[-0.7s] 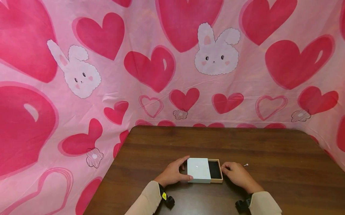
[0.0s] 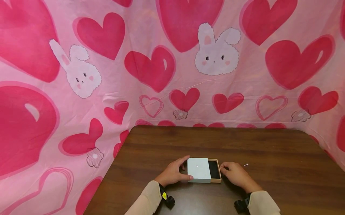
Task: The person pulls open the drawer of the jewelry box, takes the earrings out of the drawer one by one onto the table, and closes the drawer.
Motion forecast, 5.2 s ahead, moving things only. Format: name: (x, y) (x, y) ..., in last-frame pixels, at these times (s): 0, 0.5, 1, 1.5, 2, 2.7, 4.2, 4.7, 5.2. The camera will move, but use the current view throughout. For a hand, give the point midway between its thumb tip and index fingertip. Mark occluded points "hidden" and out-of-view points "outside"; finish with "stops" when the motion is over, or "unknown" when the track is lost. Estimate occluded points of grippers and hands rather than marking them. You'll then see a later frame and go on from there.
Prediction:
right hand: (221, 172) (220, 172) (219, 173) (218, 173) (217, 172) (215, 173) (210, 175) stops

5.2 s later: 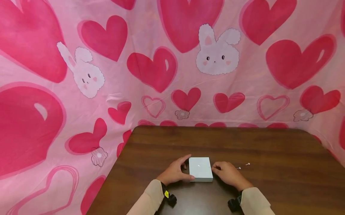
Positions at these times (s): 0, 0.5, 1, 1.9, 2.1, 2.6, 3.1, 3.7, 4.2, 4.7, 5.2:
left hand: (192, 168) (192, 168) (192, 168) (182, 172) (182, 172) (184, 168) (180, 165) unknown
right hand: (212, 172) (213, 174) (220, 181) (247, 189) (250, 183) (257, 168) (246, 165) (230, 168) (227, 171) (224, 172) (224, 172)

